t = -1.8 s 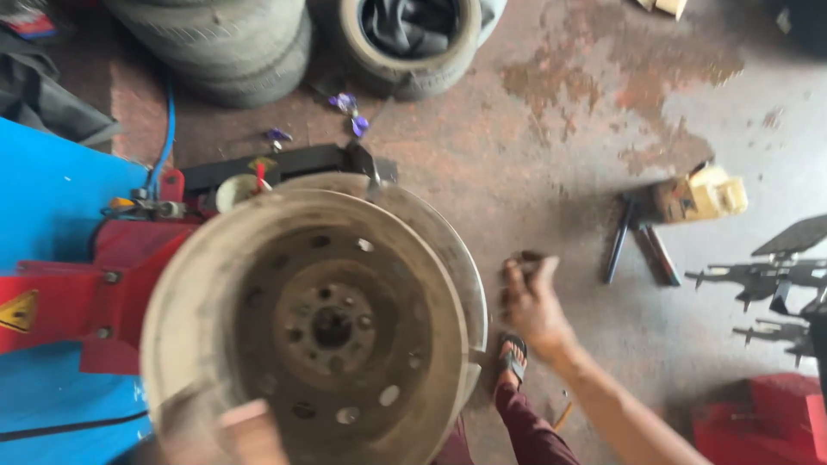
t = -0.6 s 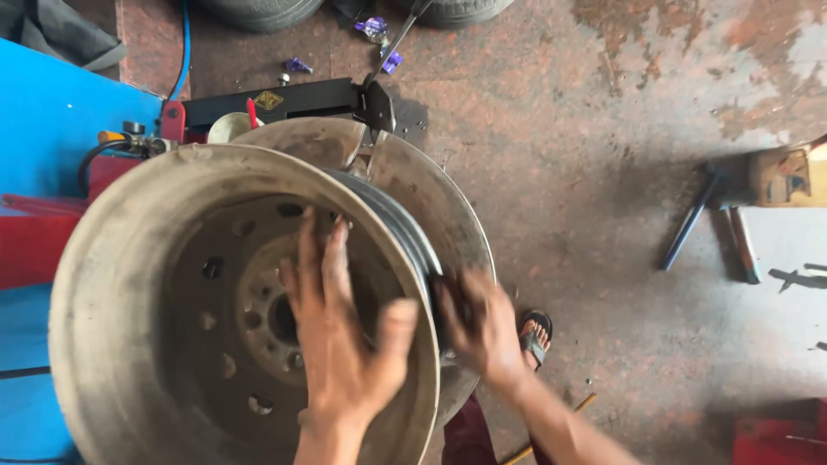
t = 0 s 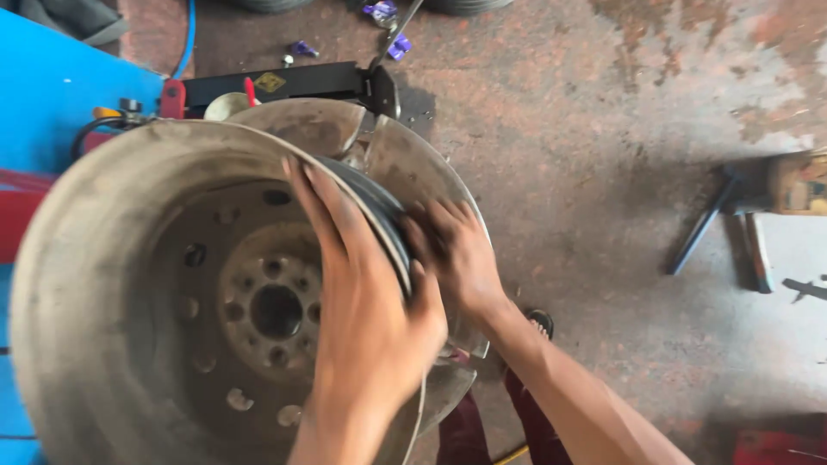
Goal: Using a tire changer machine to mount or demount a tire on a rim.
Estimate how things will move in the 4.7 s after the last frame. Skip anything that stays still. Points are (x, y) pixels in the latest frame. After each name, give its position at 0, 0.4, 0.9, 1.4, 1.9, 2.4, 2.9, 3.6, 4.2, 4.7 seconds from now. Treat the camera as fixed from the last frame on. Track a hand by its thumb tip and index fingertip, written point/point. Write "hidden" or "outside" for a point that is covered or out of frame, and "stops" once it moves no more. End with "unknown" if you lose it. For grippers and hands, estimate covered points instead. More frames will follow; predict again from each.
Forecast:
steel wheel rim: (226, 310) (216, 296) (222, 285) (222, 264) (233, 258) (214, 274) (239, 227) (197, 189) (128, 218) (144, 210)
small dark piece of sandpaper: (424, 227) hidden hidden hidden hidden hidden hidden hidden (398, 181) hidden
left hand: (416, 275)/(302, 185) (418, 272)/(322, 181) (419, 274)/(327, 181) (412, 267)/(318, 172) (420, 271)/(332, 172) (415, 244)/(313, 167) (379, 152)/(266, 124) (368, 132)/(242, 83) (348, 168)/(218, 104) (347, 138)/(236, 95)
right hand: (419, 252)/(423, 238) (411, 257)/(407, 233) (400, 230)/(400, 205) (393, 247)/(391, 227) (416, 286)/(421, 257) (387, 236)/(395, 217) (406, 244)/(411, 235) (386, 214)/(388, 184) (352, 188)/(354, 172) (370, 173)/(363, 161)

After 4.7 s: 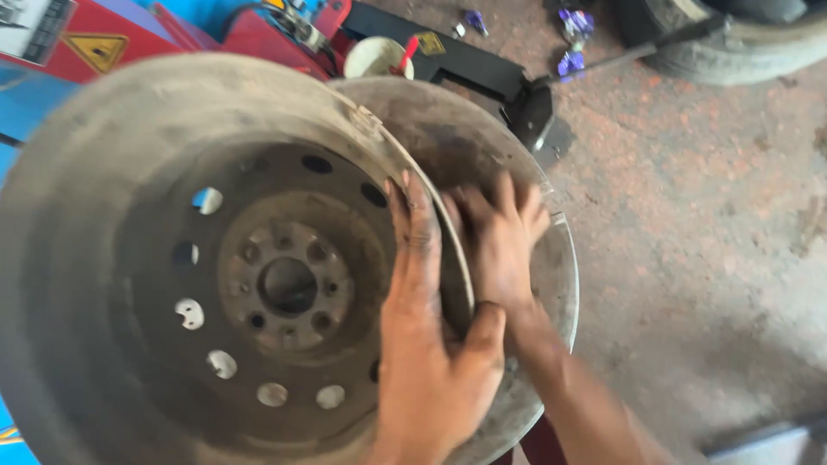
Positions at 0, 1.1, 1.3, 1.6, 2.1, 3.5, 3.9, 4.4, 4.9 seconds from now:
steel wheel rim: (235, 271) (276, 253) (273, 254) (265, 287) (285, 281) (261, 288) (275, 276) (273, 279) (272, 265)
small dark piece of sandpaper: hidden hidden hidden (517, 349) (523, 321) hidden hidden hidden hidden
left hand: (487, 288)/(400, 181) (481, 457)/(481, 303) (469, 447)/(474, 294) (472, 453)/(441, 273) outside/(456, 269) (540, 417)/(503, 233) (525, 410)/(483, 227) (540, 417)/(496, 239) (507, 413)/(468, 220)
right hand: (466, 247)/(465, 225) (479, 250)/(489, 233) (481, 316)/(488, 290) (482, 333)/(497, 326) (505, 313)/(531, 294) (501, 225)/(526, 189) (500, 220)/(518, 199) (512, 255)/(525, 231) (482, 214)/(485, 205)

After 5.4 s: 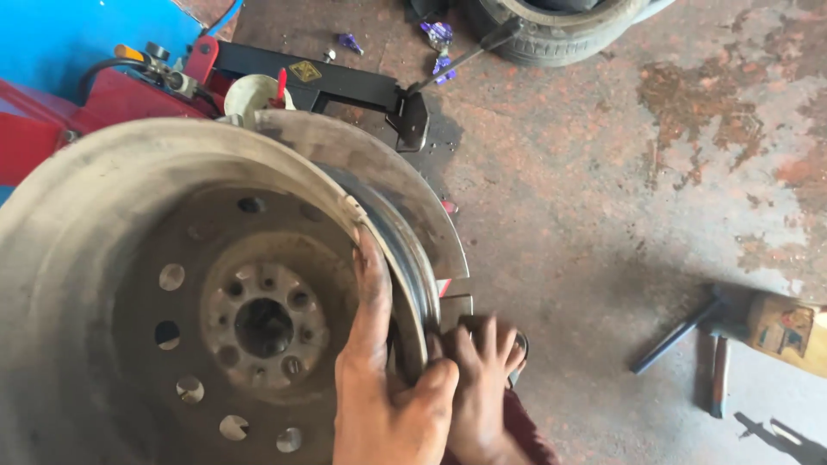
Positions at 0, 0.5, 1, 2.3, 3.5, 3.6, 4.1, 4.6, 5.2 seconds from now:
steel wheel rim: (217, 310) (218, 321) (210, 349) (256, 353) (194, 333) (211, 317) (213, 331) (218, 340) (254, 314)
small dark piece of sandpaper: (473, 327) (449, 245) hidden (467, 237) (451, 312) (424, 219) (452, 369) outside (445, 343)
left hand: (425, 371)/(366, 237) (444, 410)/(385, 289) (424, 345)/(329, 231) (456, 413)/(397, 273) outside/(390, 423) (374, 433)/(400, 372) (377, 404)/(412, 369) (412, 415)/(382, 355) (429, 411)/(347, 306)
right hand: (432, 300)/(444, 267) (426, 286)/(436, 266) (416, 298)/(424, 276) (439, 303)/(454, 280) (417, 305)/(426, 269) (410, 288)/(414, 270) (419, 347)/(430, 323) (476, 439)/(492, 409) (426, 357)/(445, 324)

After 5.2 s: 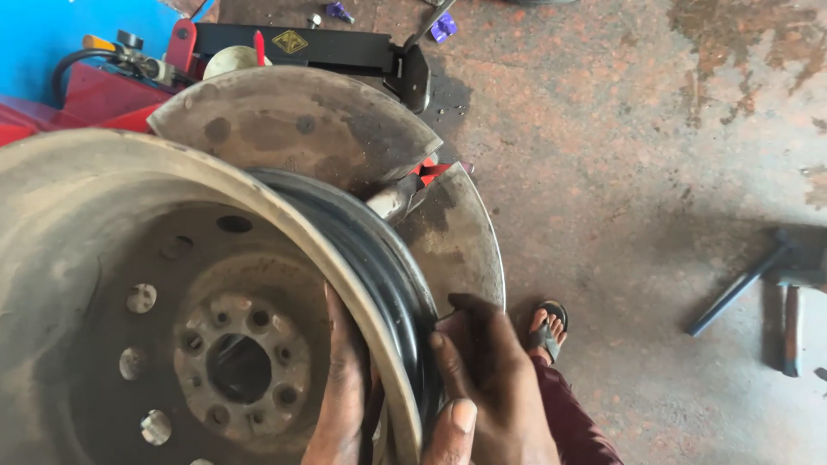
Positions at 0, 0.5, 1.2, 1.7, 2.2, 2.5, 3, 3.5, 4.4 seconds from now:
steel wheel rim: (207, 329) (207, 330) (208, 331) (207, 343) (205, 343) (204, 349) (203, 328) (188, 347) (142, 423)
small dark piece of sandpaper: (457, 328) (465, 297) (471, 325) (471, 321) (476, 333) (459, 347) (425, 223) (466, 307) (404, 236)
right hand: (436, 347)/(455, 305) (435, 309)/(442, 277) (433, 311)/(433, 294) (434, 309)/(434, 292) (440, 324)/(450, 303) (436, 318)/(450, 303) (416, 258)/(425, 249) (432, 294)/(428, 261) (389, 280)/(404, 257)

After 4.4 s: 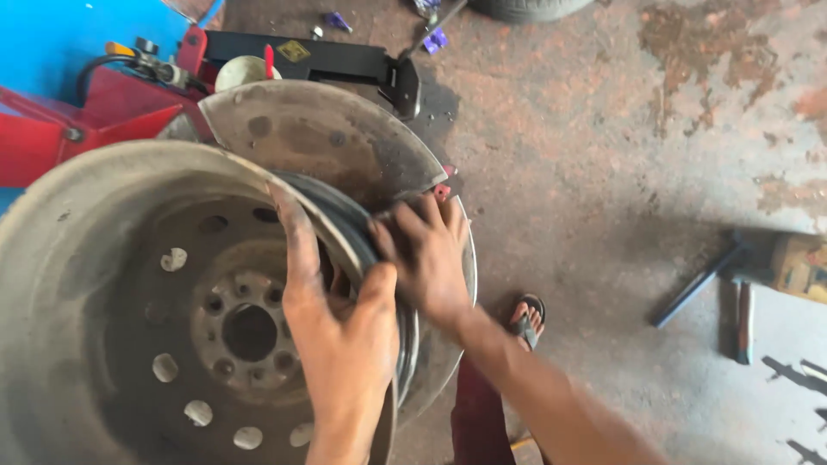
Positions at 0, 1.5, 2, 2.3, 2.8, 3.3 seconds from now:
steel wheel rim: (207, 318) (217, 324) (208, 319) (208, 314) (194, 304) (168, 312)
small dark piece of sandpaper: (398, 217) (433, 301) (436, 301) hidden hidden hidden
left hand: (381, 270)/(277, 192) (388, 396)/(341, 288) (401, 366)/(346, 248) (398, 370)/(345, 253) (399, 362)/(343, 245) (383, 381)/(333, 271)
right hand: (384, 252)/(398, 234) (410, 307)/(422, 302) (407, 284)/(419, 262) (402, 276)/(412, 255) (394, 255)/(406, 230) (382, 277)/(389, 258)

